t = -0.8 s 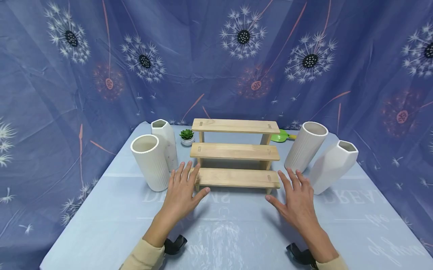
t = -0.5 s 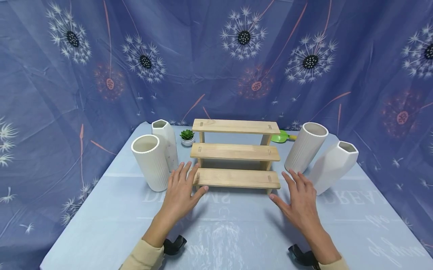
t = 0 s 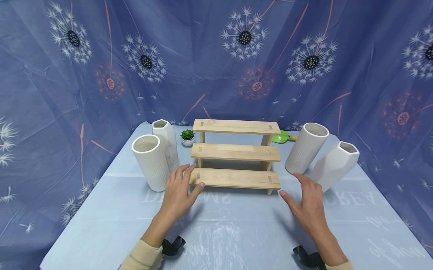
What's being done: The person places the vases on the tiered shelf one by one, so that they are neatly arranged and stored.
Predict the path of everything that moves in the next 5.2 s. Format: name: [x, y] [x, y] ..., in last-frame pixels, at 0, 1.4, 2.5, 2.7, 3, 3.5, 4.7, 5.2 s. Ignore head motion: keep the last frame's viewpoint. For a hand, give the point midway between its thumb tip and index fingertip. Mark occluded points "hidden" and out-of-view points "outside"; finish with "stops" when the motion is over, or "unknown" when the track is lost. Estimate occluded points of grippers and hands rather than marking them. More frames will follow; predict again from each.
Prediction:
right hand: [290, 185] [318, 186] [334, 190] [337, 187] [338, 183] [331, 179] [329, 176] [329, 176]

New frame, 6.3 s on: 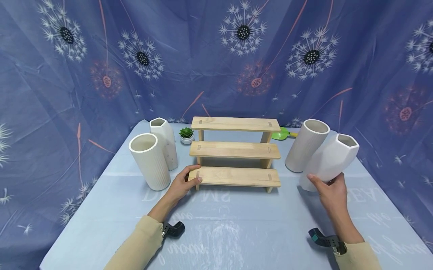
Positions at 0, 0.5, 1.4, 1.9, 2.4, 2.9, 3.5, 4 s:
white faceted vase: [331, 161] [320, 157] [294, 153] [281, 152] [273, 152] [267, 152] [263, 152] [261, 151]
right hand: [323, 170] [310, 166] [286, 163] [276, 162] [267, 161] [263, 161] [259, 161] [257, 160]

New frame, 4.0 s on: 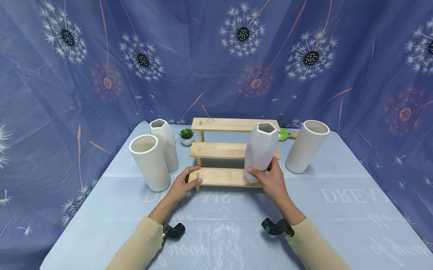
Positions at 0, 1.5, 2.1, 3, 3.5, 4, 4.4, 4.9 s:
right hand: [257, 161] [265, 163] [273, 171] [276, 176] stops

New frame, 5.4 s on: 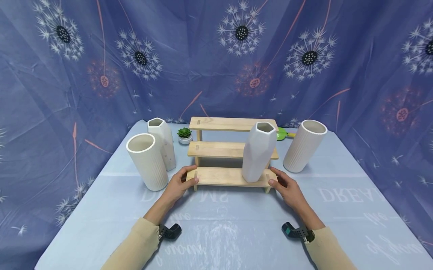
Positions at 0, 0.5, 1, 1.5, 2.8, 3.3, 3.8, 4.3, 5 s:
left hand: [197, 174] [193, 177] [181, 182] [166, 183] [140, 176] [144, 171] [147, 169] stops

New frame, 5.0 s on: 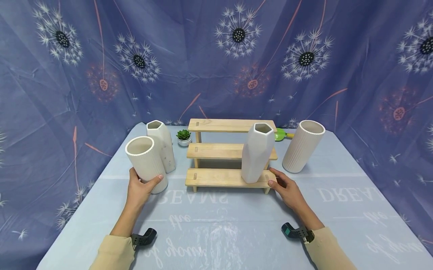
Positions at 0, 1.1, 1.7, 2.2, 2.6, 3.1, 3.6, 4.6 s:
white ribbed cylindrical vase: [147, 164] [157, 164] [178, 158] [192, 153] [200, 153] [207, 153] [212, 154] [213, 155]
left hand: [150, 171] [162, 173] [182, 166] [195, 161] [203, 160] [209, 159] [213, 160] [214, 160]

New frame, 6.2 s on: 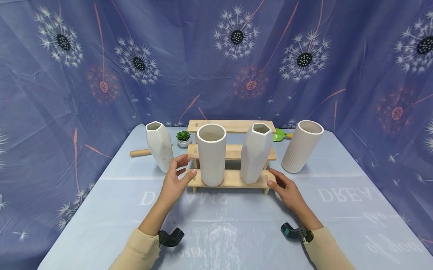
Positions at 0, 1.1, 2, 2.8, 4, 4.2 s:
left hand: [191, 163] [157, 160] [155, 155] [160, 154] stops

